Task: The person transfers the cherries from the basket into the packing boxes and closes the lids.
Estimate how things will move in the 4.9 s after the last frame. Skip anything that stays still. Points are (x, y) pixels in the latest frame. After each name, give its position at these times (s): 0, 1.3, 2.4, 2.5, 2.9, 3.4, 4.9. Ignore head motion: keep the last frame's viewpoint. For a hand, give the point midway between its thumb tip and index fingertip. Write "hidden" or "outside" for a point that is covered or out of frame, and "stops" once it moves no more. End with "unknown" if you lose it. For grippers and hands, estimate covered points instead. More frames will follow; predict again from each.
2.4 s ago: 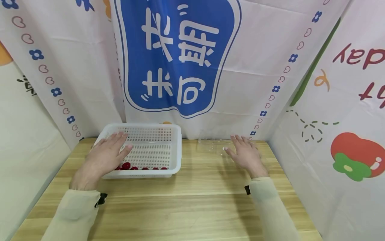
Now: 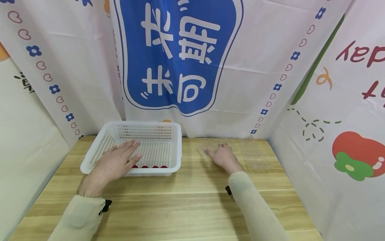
clear plastic clamshell box: (214, 150) (213, 154) (212, 156) (212, 156) (210, 158) stops
right hand: (207, 148) (207, 154) (207, 159) (206, 160) (205, 162) (205, 162) (210, 166)

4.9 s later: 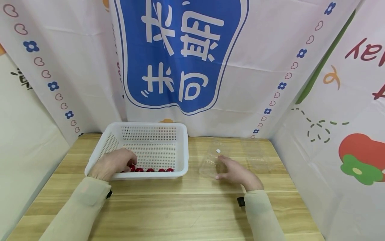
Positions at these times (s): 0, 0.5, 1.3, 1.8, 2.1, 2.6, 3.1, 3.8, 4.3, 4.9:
red cherry: (132, 167) (133, 167) (134, 167) (134, 167) (134, 166) (138, 164) (152, 159) (175, 157) (189, 158) (204, 164)
left hand: (127, 168) (128, 168) (129, 168) (129, 169) (129, 169) (133, 167) (149, 162) (171, 158) (184, 159) (199, 164)

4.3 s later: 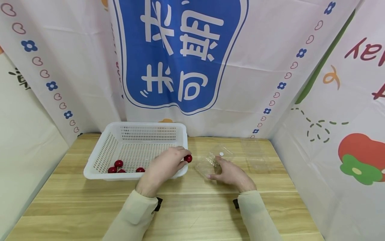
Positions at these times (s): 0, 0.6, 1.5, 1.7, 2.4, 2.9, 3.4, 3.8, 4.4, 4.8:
red cherry: (188, 158) (203, 164) (208, 170) stops
left hand: (183, 159) (199, 164) (198, 167) (196, 163) (183, 155) (172, 159) (169, 165) (167, 168) stops

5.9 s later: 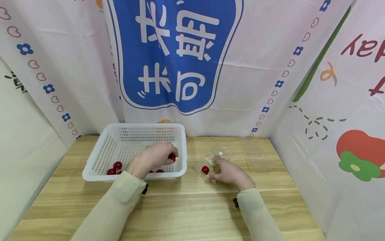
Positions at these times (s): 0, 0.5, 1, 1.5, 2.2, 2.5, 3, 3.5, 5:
red cherry: (172, 157) (180, 154) (192, 157) (200, 161) (202, 162) stops
left hand: (170, 160) (177, 156) (190, 159) (196, 163) (195, 161) (195, 161) (194, 160) (193, 157) (161, 166)

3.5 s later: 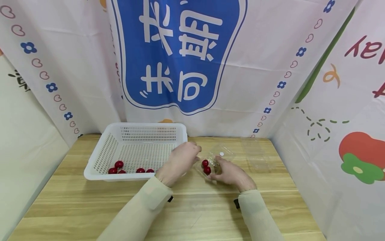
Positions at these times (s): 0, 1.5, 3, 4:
red cherry: (161, 171) (161, 171) (166, 161) (179, 157)
left hand: (194, 157) (163, 166) (164, 164) (176, 159)

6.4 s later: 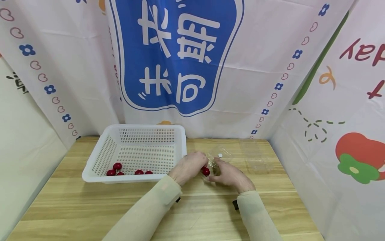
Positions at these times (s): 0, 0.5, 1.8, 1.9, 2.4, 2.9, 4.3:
red cherry: (149, 173) (149, 173) (149, 173) (149, 173) (149, 173) (150, 168) (155, 163)
left hand: (199, 170) (197, 165) (171, 162) (168, 163) (157, 168) (148, 174) (152, 168)

